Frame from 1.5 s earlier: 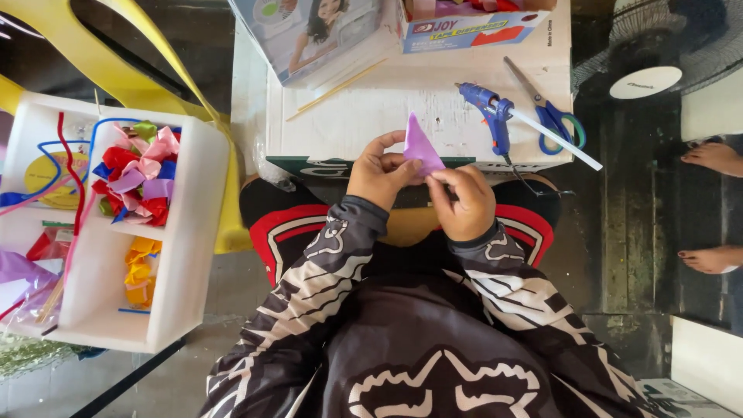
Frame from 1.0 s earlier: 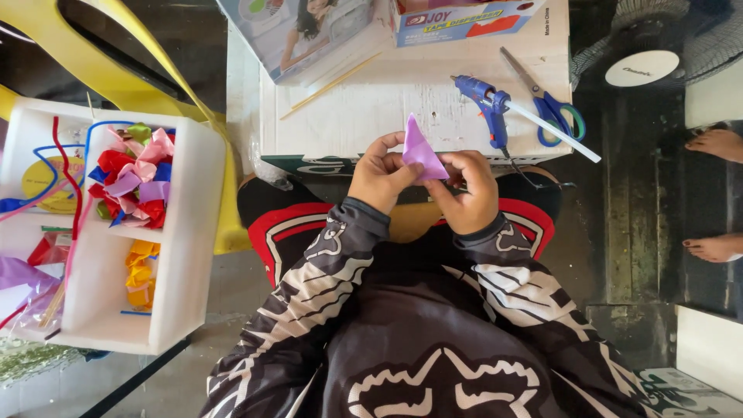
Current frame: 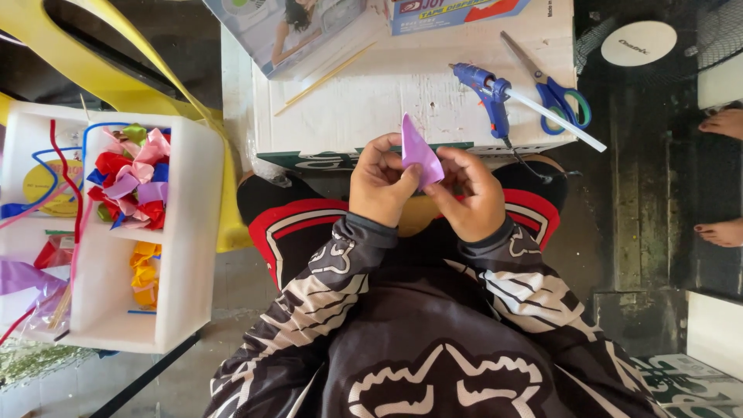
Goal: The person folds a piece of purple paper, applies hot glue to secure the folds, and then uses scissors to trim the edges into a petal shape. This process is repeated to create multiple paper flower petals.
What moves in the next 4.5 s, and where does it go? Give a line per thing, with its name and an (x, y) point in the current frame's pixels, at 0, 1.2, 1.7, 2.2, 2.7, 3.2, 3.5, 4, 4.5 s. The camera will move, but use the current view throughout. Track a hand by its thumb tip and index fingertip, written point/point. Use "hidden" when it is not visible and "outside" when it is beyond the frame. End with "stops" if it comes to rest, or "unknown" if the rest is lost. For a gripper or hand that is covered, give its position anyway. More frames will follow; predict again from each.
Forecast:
left hand: (421, 168)/(406, 137) (423, 173)/(411, 146) (425, 176)/(411, 148) (433, 177)/(416, 152) (447, 189)/(427, 161) (447, 180)/(435, 179) (443, 180)/(433, 182) (442, 173)/(434, 177) (441, 168)/(436, 173)
right hand: (425, 182)/(438, 151) (431, 178)/(448, 166) (441, 174)/(453, 172) (450, 172)/(455, 177) (454, 170)/(453, 182) (451, 175)/(450, 184) (451, 178)/(449, 186) (449, 180)/(448, 186) (448, 183)/(442, 166)

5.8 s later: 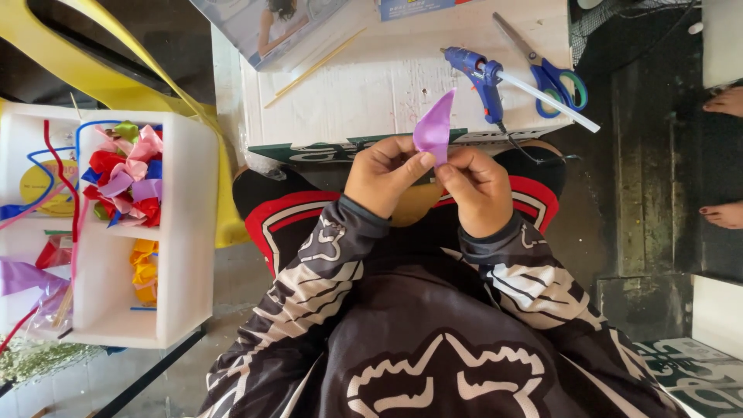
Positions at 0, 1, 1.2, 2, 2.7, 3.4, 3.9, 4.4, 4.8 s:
purple folded petal piece: (433, 130) (435, 134) (436, 134) (452, 138) (436, 136) (424, 157) (427, 168) stops
left hand: (438, 153)/(431, 149) (428, 151)/(419, 157) (430, 151)/(420, 158) (434, 150)/(429, 154) (426, 152)/(419, 158) (436, 173)/(424, 182) (435, 168)/(436, 154) (432, 163)/(430, 163) (431, 161)/(430, 163)
right hand: (442, 166)/(440, 172) (435, 157)/(443, 160) (436, 152)/(445, 156) (440, 145)/(451, 152) (481, 128)/(465, 128) (445, 133)/(443, 143) (441, 142)/(441, 147) (442, 138)/(444, 132) (440, 150)/(443, 147)

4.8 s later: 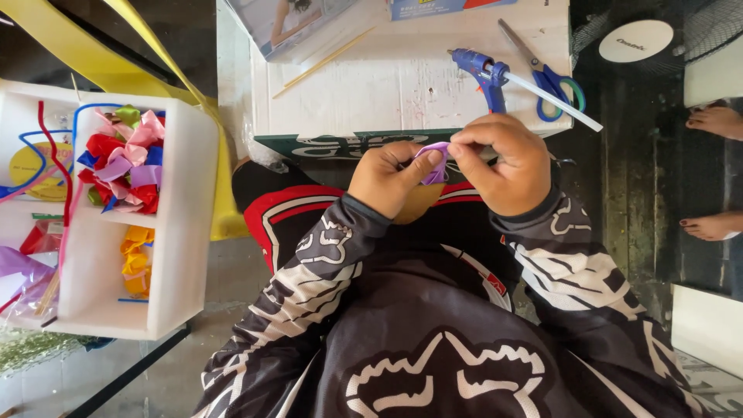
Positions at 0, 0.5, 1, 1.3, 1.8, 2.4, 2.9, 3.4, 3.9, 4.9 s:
purple folded petal piece: (434, 161) (439, 159) (434, 163) (438, 166) (425, 149) (443, 161) (446, 171) (441, 168) (435, 166) (411, 166)
left hand: (441, 154)/(440, 156) (444, 155)/(443, 161) (443, 155)/(442, 156) (448, 152)/(446, 154) (428, 137)/(434, 141) (449, 160)/(446, 145) (449, 152)/(451, 151) (439, 143)/(443, 146) (451, 160)/(453, 158) (429, 170)/(421, 178)
right hand: (453, 140)/(456, 138) (468, 144)/(466, 146) (460, 144)/(454, 152) (461, 154)/(453, 164) (474, 184)/(449, 169) (446, 156)/(452, 156) (454, 160)/(454, 163) (473, 150)/(463, 148) (455, 165)/(455, 177) (469, 184)/(462, 193)

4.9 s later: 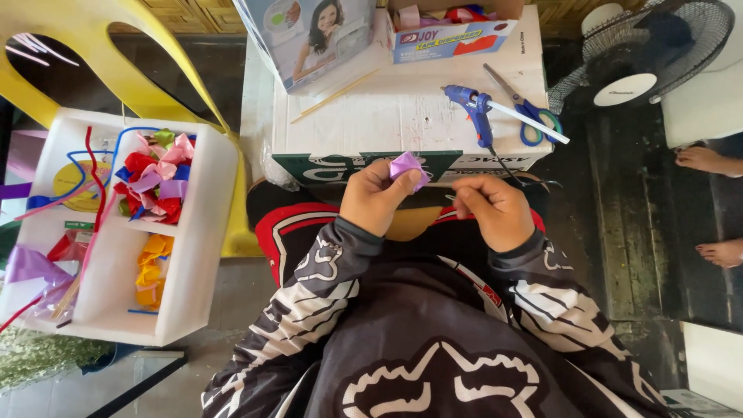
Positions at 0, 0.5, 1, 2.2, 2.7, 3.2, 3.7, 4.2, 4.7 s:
purple folded petal piece: (407, 170) (407, 174) (392, 175) (421, 185) stops
blue-handled scissors: (521, 104) (521, 104) (529, 112) (448, 209) (448, 205) (446, 210) (457, 188) (442, 204) (448, 212)
left hand: (422, 172)/(416, 181) (419, 176)/(413, 187) (405, 176)/(401, 188) (430, 199)/(425, 207) (433, 196)/(426, 204) (434, 189)/(426, 200) (431, 191)/(424, 201) (435, 188)/(427, 198) (442, 187)/(432, 202)
right hand: (458, 188)/(453, 197) (554, 137)/(553, 127) (529, 137)/(540, 115) (453, 289)/(443, 203) (447, 279)/(443, 210) (446, 278)/(441, 212) (441, 243)/(447, 200) (436, 266)/(439, 217) (441, 275)/(437, 223)

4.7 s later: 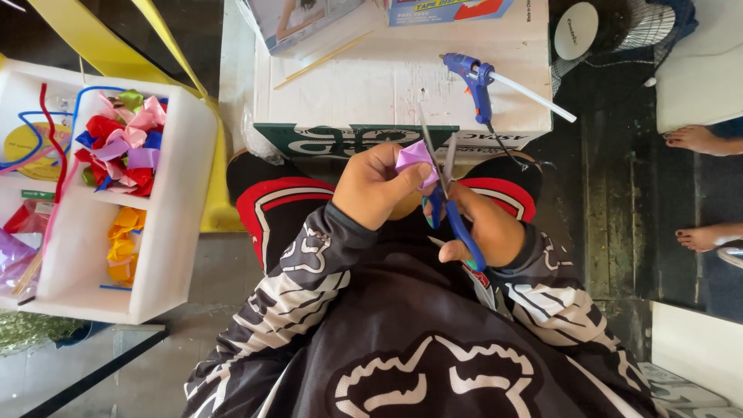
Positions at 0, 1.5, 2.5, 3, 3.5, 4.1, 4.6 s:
purple folded petal piece: (417, 163) (419, 167) (417, 164) (421, 166) (430, 175) (428, 187) (429, 187)
blue-handled scissors: (445, 192) (438, 186) (436, 182) (445, 180) (489, 153) (447, 195) (452, 172)
left hand: (442, 165)/(429, 181) (437, 170)/(427, 182) (438, 169)/(426, 183) (431, 172)/(420, 183) (443, 182)/(432, 188) (431, 165)/(431, 168) (423, 165)/(423, 169)
right hand: (434, 258)/(431, 203) (424, 249)/(430, 201) (421, 237)/(430, 199) (424, 234)/(437, 201) (446, 191)/(458, 162) (425, 262)/(429, 189) (428, 224)/(442, 189)

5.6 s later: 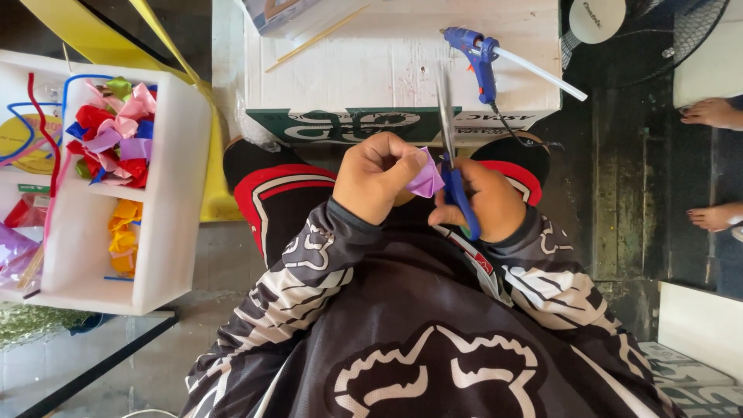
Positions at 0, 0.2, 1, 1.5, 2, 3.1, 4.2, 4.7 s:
purple folded petal piece: (426, 176) (426, 178) (435, 169) (442, 172) (440, 171) (437, 163) hidden hidden
blue-handled scissors: (449, 160) (442, 179) (500, 150) (516, 149) (514, 148) (512, 118) (477, 170) (472, 178)
left hand: (421, 152)/(421, 157) (421, 153)/(421, 160) (422, 155)/(424, 152) (430, 159)/(432, 159) (444, 174)/(447, 160) (398, 136)/(416, 124) outside outside
right hand: (420, 221)/(437, 181) (417, 244)/(428, 182) (447, 193)/(461, 144) (456, 173)/(474, 147) (460, 176)/(473, 149) (457, 161)/(471, 133) (453, 207)/(460, 176) (452, 212)/(460, 179)

